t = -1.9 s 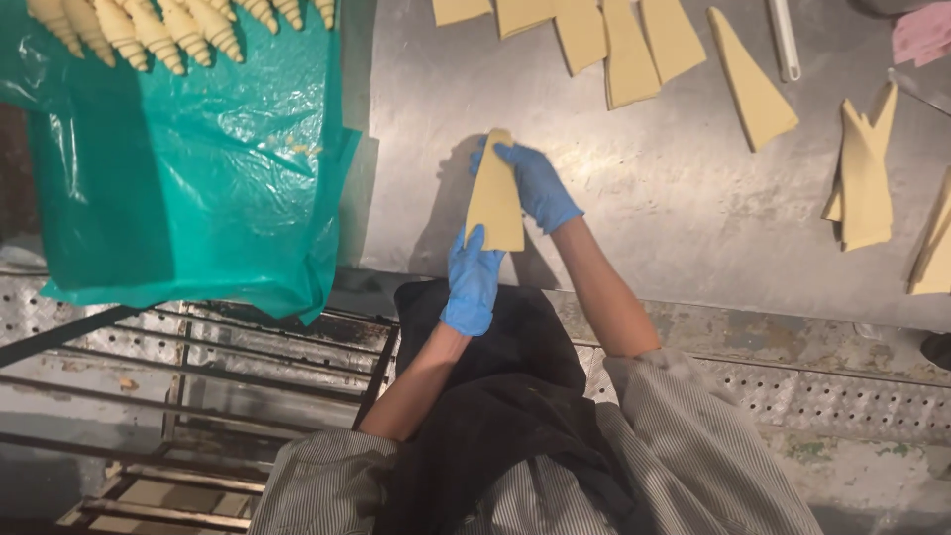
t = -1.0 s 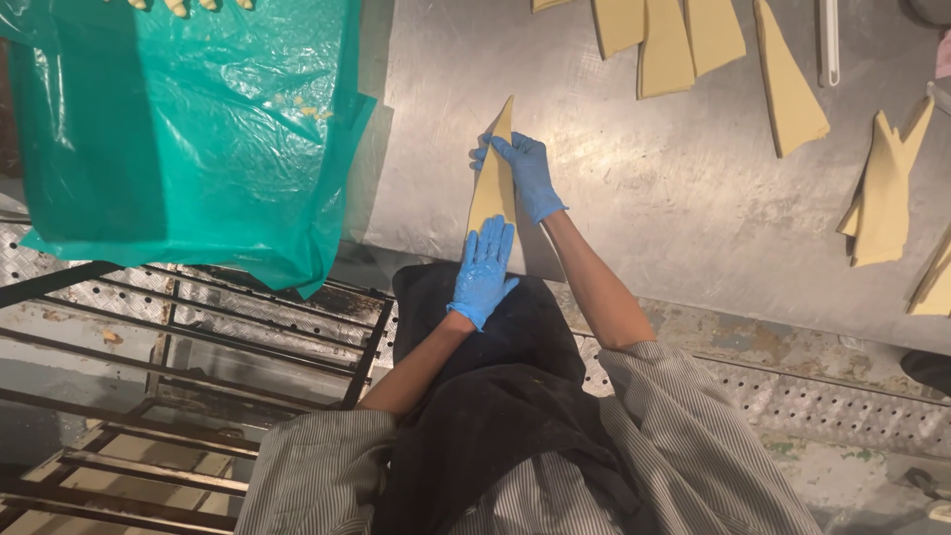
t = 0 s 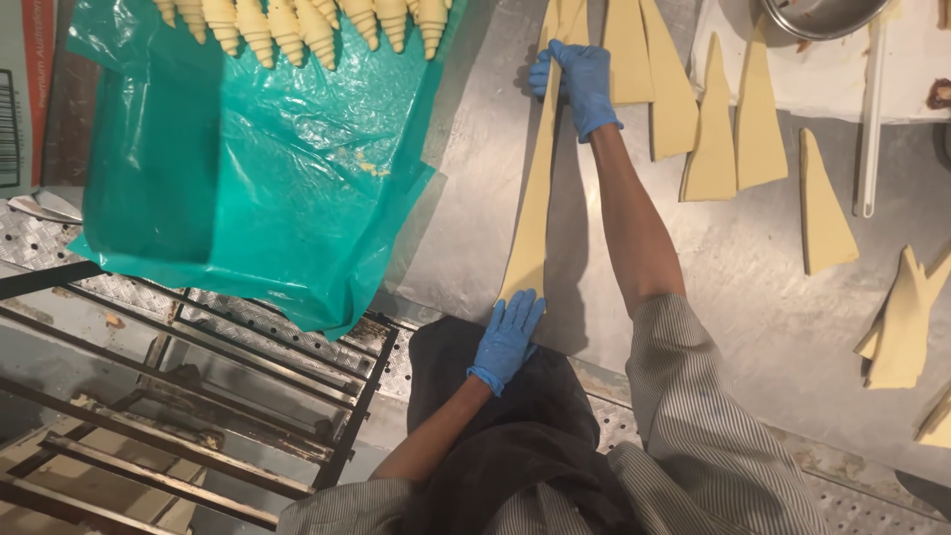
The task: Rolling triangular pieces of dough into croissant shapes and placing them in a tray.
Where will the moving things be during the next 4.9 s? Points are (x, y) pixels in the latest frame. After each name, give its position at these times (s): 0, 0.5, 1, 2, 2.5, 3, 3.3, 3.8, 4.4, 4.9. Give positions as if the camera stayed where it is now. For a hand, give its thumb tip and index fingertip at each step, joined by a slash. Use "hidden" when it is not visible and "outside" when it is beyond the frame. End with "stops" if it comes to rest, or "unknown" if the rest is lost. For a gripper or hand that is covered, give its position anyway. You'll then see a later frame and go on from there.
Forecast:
pale yellow croissant dough piece: (532, 223) (531, 219) (546, 240) (537, 235) (536, 229) (544, 262) (529, 270) (526, 253) (549, 261) (544, 255)
left hand: (533, 345)/(539, 299) (544, 350)/(541, 294) (534, 347)/(505, 284) (521, 358)/(524, 299) (528, 330)/(527, 282) (532, 290)/(533, 273) (504, 325)/(502, 307) (518, 310)/(518, 303) (529, 378)/(533, 335) (529, 356)/(534, 312)
right hand: (553, 40)/(544, 56) (552, 11)/(547, 26) (537, 327)/(573, 290) (515, 346)/(533, 304) (537, 307)/(549, 285) (583, 267)/(525, 272) (571, 162)/(538, 157) (541, 111)/(514, 115) (535, 363)/(548, 328) (522, 351)/(542, 312)

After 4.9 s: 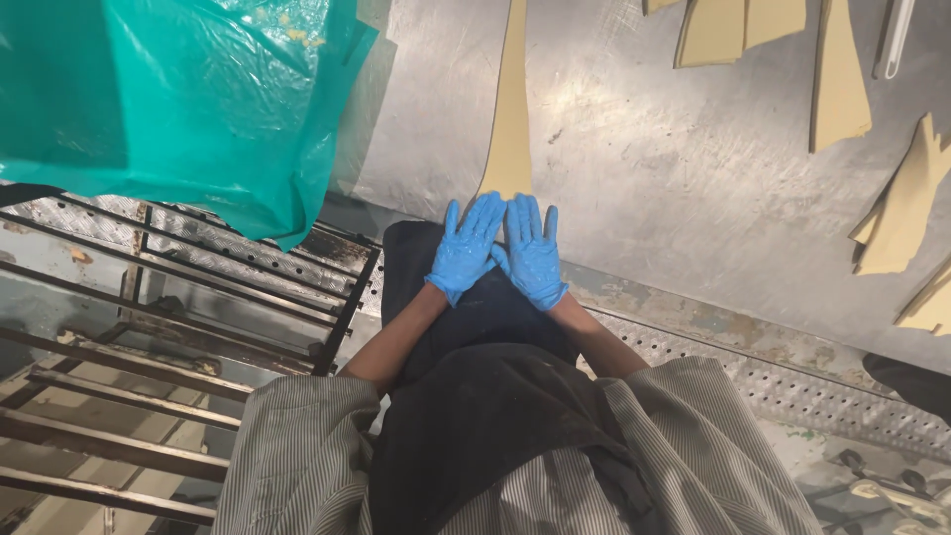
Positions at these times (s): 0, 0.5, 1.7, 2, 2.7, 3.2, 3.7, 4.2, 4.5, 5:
pale yellow croissant dough piece: (510, 134) (509, 109) (505, 102) (506, 104) (511, 116) (510, 119) (507, 96) (525, 153) (526, 181) (527, 206)
left hand: (500, 256)/(502, 204) (510, 249)/(508, 172) (522, 240)/(506, 163) (523, 216)/(506, 146) (506, 166)/(507, 141) (504, 168)/(510, 148) (508, 155)/(524, 121) (506, 145)/(518, 122) (510, 198)/(521, 155) (513, 232)/(522, 184)
right hand: (491, 249)/(510, 203) (494, 215)/(518, 170) (502, 208)/(513, 160) (511, 185)/(518, 146) (518, 172)/(521, 151) (515, 168)/(515, 142) (514, 158)/(515, 121) (528, 157)/(517, 74) (528, 191)/(508, 92) (540, 242)/(509, 123)

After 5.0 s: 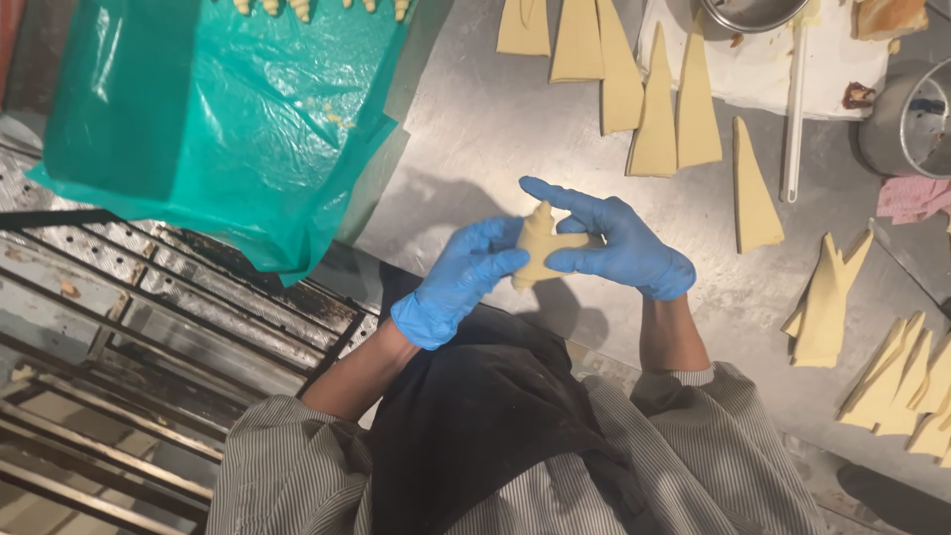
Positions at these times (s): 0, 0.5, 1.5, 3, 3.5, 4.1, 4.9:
pale yellow croissant dough piece: (536, 244) (537, 251) (543, 255) (551, 260) (547, 264) (545, 257) (539, 252)
left hand: (524, 262)/(533, 229) (526, 266)/(540, 232) (526, 268)/(542, 230) (534, 279)/(549, 238) (533, 274)/(549, 240) (534, 272)/(548, 234) (536, 275)/(554, 230)
right hand: (548, 267)/(531, 179) (551, 273)/(550, 180) (559, 274)/(561, 181) (564, 287)/(568, 192) (566, 286)/(571, 194) (565, 276)/(572, 189) (563, 271)/(573, 185)

